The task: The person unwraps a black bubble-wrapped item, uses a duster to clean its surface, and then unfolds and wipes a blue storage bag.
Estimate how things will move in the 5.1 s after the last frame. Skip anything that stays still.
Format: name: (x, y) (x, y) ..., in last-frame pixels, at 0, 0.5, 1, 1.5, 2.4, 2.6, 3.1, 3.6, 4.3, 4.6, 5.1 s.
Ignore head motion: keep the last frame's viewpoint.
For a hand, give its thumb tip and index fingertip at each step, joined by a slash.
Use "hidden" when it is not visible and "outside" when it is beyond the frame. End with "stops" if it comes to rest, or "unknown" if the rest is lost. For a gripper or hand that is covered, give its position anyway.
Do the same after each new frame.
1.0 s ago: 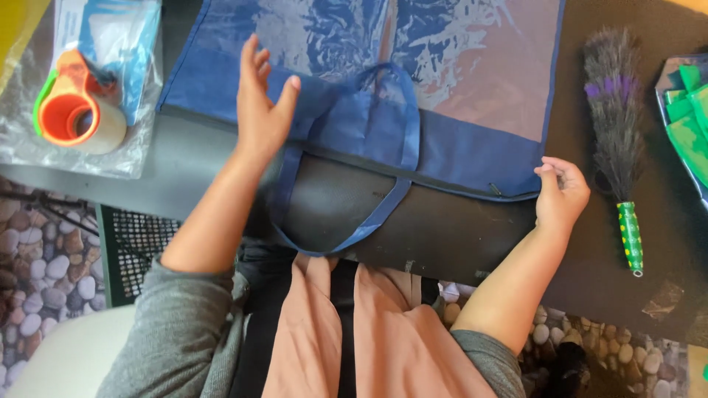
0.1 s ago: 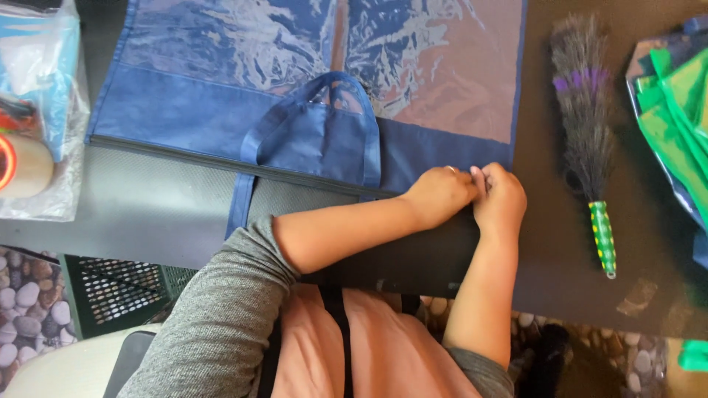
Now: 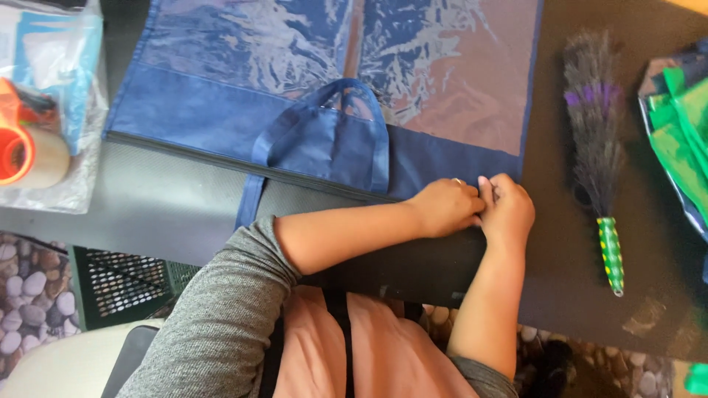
blue storage bag with clear window: (341, 72) (343, 79) (341, 80) (335, 80) (334, 84) (339, 84) (350, 85) (338, 84) stops
feather duster with green handle: (598, 158) (598, 158) (598, 158) (598, 158) (598, 158) (598, 158) (598, 158) (598, 158) (296, 95) outside (341, 12)
left hand: (474, 219)/(472, 210) (480, 221)/(478, 215) (470, 223)/(472, 223) (417, 201)/(416, 208) (108, 105)/(77, 94) (160, 86)/(116, 63) (160, 79)/(160, 51) (207, 137)/(191, 109) (229, 168)/(224, 153) (223, 167)/(220, 157) (222, 163)/(217, 160)
right hand: (479, 181)/(489, 188) (488, 180)/(489, 192) (494, 180)/(494, 191) (497, 181)/(496, 190) (499, 185)/(511, 189) (505, 186)/(531, 182) (513, 189)/(516, 177) (592, 246)/(642, 236) (405, 139)/(399, 111) (390, 62)/(395, 36) (396, 71)/(398, 57)

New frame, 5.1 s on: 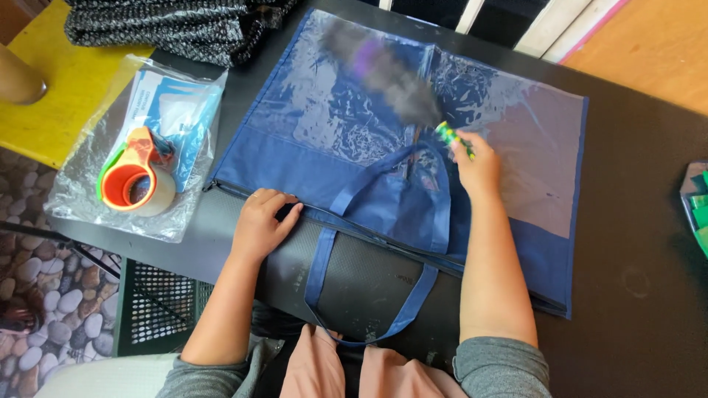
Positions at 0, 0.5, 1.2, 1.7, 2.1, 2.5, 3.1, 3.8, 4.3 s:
feather duster with green handle: (407, 95) (377, 127) (500, 120) (457, 155) (464, 146) (520, 132) (573, 173) (615, 166) (492, 199)
right hand: (453, 145)/(455, 135) (448, 155)/(447, 148) (552, 177)/(543, 175) (548, 193)/(535, 193) (556, 196)/(541, 196) (582, 188)/(567, 190) (630, 236)/(621, 235) (644, 225)/(633, 225) (590, 238)/(575, 233)

